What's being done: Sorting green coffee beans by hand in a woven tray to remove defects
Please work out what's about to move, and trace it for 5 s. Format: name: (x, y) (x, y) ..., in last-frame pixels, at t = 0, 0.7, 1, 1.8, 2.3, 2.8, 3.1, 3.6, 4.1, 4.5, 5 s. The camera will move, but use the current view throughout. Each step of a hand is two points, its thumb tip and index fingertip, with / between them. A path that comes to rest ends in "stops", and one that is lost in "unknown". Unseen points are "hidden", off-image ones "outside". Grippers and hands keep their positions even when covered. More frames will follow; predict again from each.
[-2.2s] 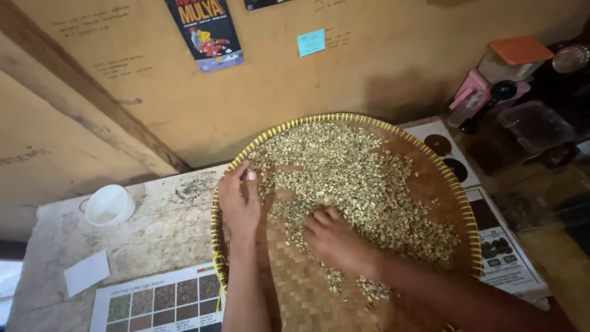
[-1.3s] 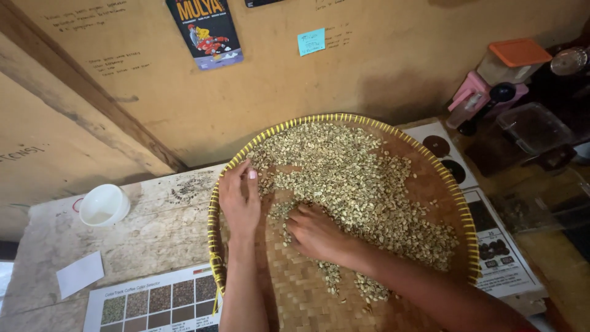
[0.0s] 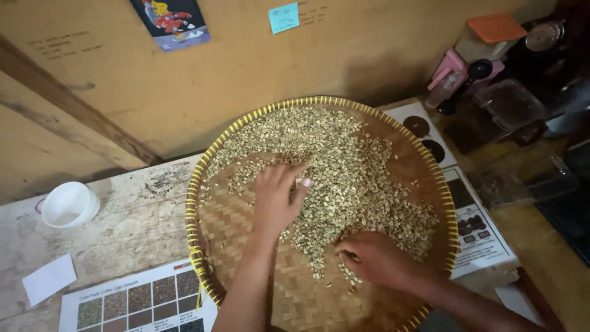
left hand: (307, 183)/(308, 162) (347, 197)/(348, 176) (328, 206)/(331, 191) (346, 202)/(353, 185) (327, 190)/(329, 177) (326, 188)/(327, 175) (321, 186)/(325, 169) (303, 180)/(306, 166) (295, 180)/(295, 165) (279, 172)/(279, 160) (264, 166)/(265, 152)
right hand: (341, 258)/(335, 254) (361, 251)/(356, 244) (361, 246)/(357, 237) (354, 245)/(348, 234) (339, 227)/(338, 224) (343, 228)/(340, 228) (397, 222)/(394, 225) (550, 159)/(532, 165) (440, 202)/(433, 187) (350, 249)/(329, 237) (267, 273)/(253, 251)

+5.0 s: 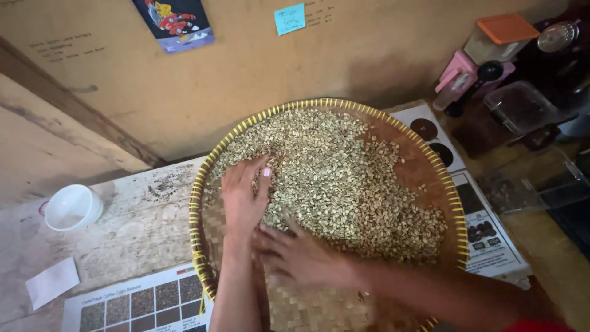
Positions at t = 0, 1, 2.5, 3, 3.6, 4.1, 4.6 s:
left hand: (266, 171)/(267, 157) (304, 180)/(307, 168) (317, 196)/(321, 180) (322, 199)/(322, 192) (299, 188)/(281, 175) (323, 200)/(331, 187) (274, 181)/(264, 162)
right hand: (268, 281)/(254, 258) (327, 226)/(322, 206) (369, 242)/(356, 235) (356, 209)/(343, 205) (358, 223)/(346, 220) (341, 257)/(331, 242) (324, 274)/(307, 258)

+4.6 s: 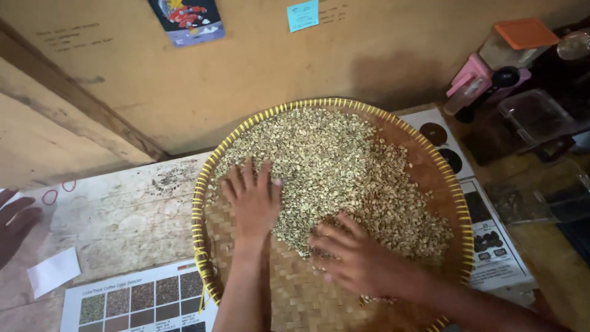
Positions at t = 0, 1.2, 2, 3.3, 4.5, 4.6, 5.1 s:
left hand: (278, 180)/(268, 160) (271, 174)/(277, 163) (317, 207)/(317, 196) (316, 195)/(312, 190) (318, 215)/(321, 209) (313, 212)/(321, 202) (285, 195)/(291, 186)
right hand: (325, 277)/(309, 260) (251, 208)/(253, 182) (342, 230)/(338, 218) (358, 210)/(348, 209) (384, 249)/(377, 247) (382, 252)/(374, 245) (357, 276)/(346, 262)

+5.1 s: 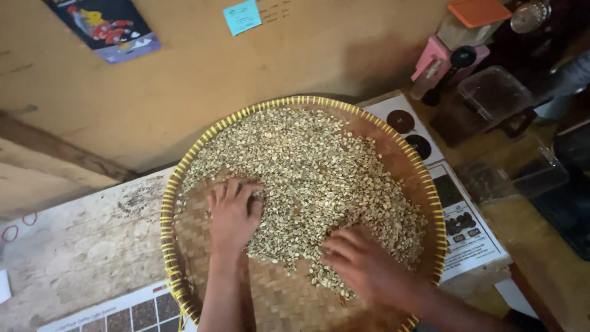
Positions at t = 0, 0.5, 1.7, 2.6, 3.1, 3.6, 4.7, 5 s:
pile of green coffee beans: (312, 184) (310, 183) (307, 183) (308, 183) (310, 180) (310, 181) (316, 196) (312, 186)
right hand: (335, 272)/(322, 260) (312, 233)/(312, 234) (302, 204)/(303, 203) (287, 203)/(290, 203) (288, 203)/(290, 203) (288, 199)/(287, 202) (518, 160)/(512, 152) (335, 318)/(315, 301)

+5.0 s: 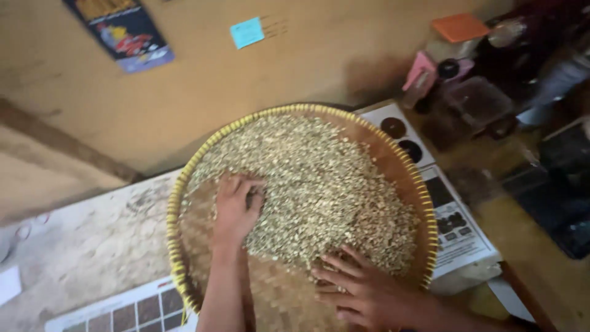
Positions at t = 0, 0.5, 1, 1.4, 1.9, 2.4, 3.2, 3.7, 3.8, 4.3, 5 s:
pile of green coffee beans: (312, 189) (312, 189) (316, 177) (314, 181) (311, 180) (317, 181) (313, 180) (311, 178) (309, 176) (316, 179) (324, 177)
left hand: (255, 192)/(263, 183) (248, 186)/(250, 176) (229, 182)/(229, 172) (233, 182)/(228, 167) (311, 207)/(307, 184) (239, 182)/(220, 169) (314, 206)/(317, 194) (290, 198)/(289, 193) (284, 199)/(281, 192) stops
right hand: (333, 314)/(313, 298) (289, 316)/(259, 289) (237, 237)/(240, 219) (295, 208)/(284, 185) (332, 181)/(325, 177) (337, 178)/(330, 173) (331, 178)/(334, 157) (303, 189)/(298, 181) (278, 180)/(275, 178) (244, 161)/(245, 160) (233, 159)/(236, 157)

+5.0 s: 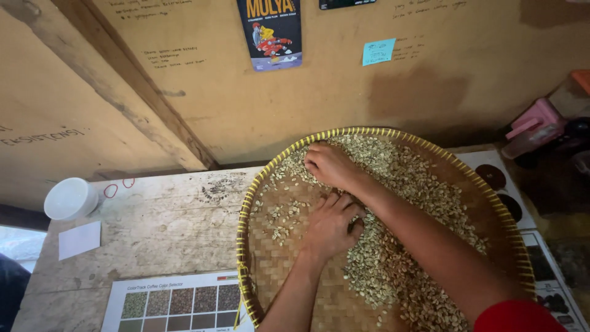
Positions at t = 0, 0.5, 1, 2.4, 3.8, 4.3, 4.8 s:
pile of green coffee beans: (392, 207) (390, 211) (389, 213) (401, 223) (395, 228) stops
left hand: (362, 226)/(358, 218) (364, 226)/(362, 217) (333, 197)/(329, 184) (388, 266)/(395, 248) (402, 254)/(413, 232) (360, 244)/(364, 234) (340, 224)/(342, 217)
right hand: (308, 168)/(311, 167) (339, 186)/(338, 186) (341, 212)/(331, 206) (423, 284)/(415, 263) (431, 234)/(418, 216) (423, 261)/(415, 260) (391, 285)/(381, 272)

